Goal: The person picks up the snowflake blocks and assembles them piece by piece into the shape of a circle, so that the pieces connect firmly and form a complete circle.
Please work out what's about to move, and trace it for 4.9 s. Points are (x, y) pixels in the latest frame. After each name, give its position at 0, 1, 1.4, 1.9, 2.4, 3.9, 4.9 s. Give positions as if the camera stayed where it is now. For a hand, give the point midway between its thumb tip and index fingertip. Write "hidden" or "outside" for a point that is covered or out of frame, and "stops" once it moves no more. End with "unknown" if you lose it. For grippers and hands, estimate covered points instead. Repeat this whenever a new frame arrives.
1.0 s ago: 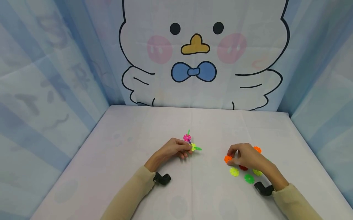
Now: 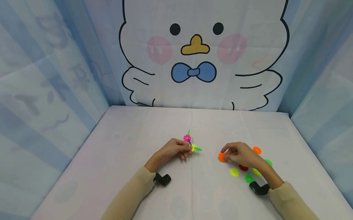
orange snowflake block: (222, 157) (205, 152) (205, 151) (205, 152) (204, 152) (202, 152) (199, 153)
right hand: (223, 156) (207, 150) (207, 150) (207, 150) (206, 150) (205, 150) (203, 152)

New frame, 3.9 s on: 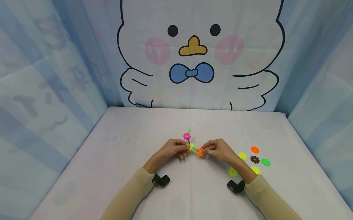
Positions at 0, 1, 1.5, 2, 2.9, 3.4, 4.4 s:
left hand: (191, 147) (195, 154) stops
right hand: (203, 150) (201, 152) (200, 153) (210, 149) (250, 146) (256, 150) (252, 148)

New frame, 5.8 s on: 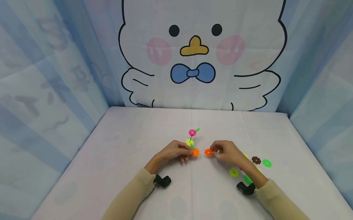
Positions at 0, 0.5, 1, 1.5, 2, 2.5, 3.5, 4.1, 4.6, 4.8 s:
orange snowflake block: (208, 153) (203, 154) (202, 153) stops
right hand: (212, 153) (206, 154) (204, 154) (204, 155) (203, 155) (203, 155) (202, 155) (211, 151) (235, 151) (240, 154)

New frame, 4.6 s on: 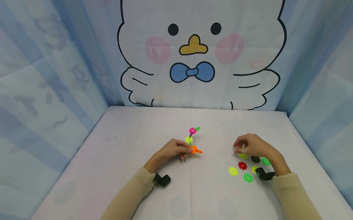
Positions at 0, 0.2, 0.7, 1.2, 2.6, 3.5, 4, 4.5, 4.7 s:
yellow snowflake block: (243, 156) (243, 156) (242, 155) (243, 154) (207, 154) (206, 154) stops
right hand: (234, 150) (240, 153) (242, 156) (242, 153) (209, 153) stops

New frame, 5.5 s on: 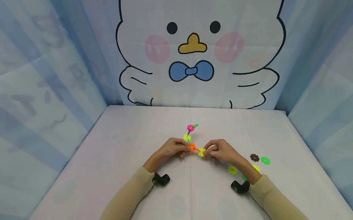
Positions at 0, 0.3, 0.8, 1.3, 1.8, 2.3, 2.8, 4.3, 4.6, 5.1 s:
multicolored snowflake block chain: (187, 137) (190, 137) (193, 136) (199, 134) (198, 135) (196, 134) stops
brown snowflake block: (254, 158) (254, 158) (254, 158) (254, 158) (254, 158) (254, 158) hidden (251, 156) (238, 153) (216, 151)
left hand: (191, 148) (191, 147) (192, 146) (197, 154) (197, 155) (196, 154) stops
right hand: (206, 152) (205, 153) (203, 155) (204, 154) (203, 155) (207, 152) (227, 150) (251, 156) (239, 153) (219, 153)

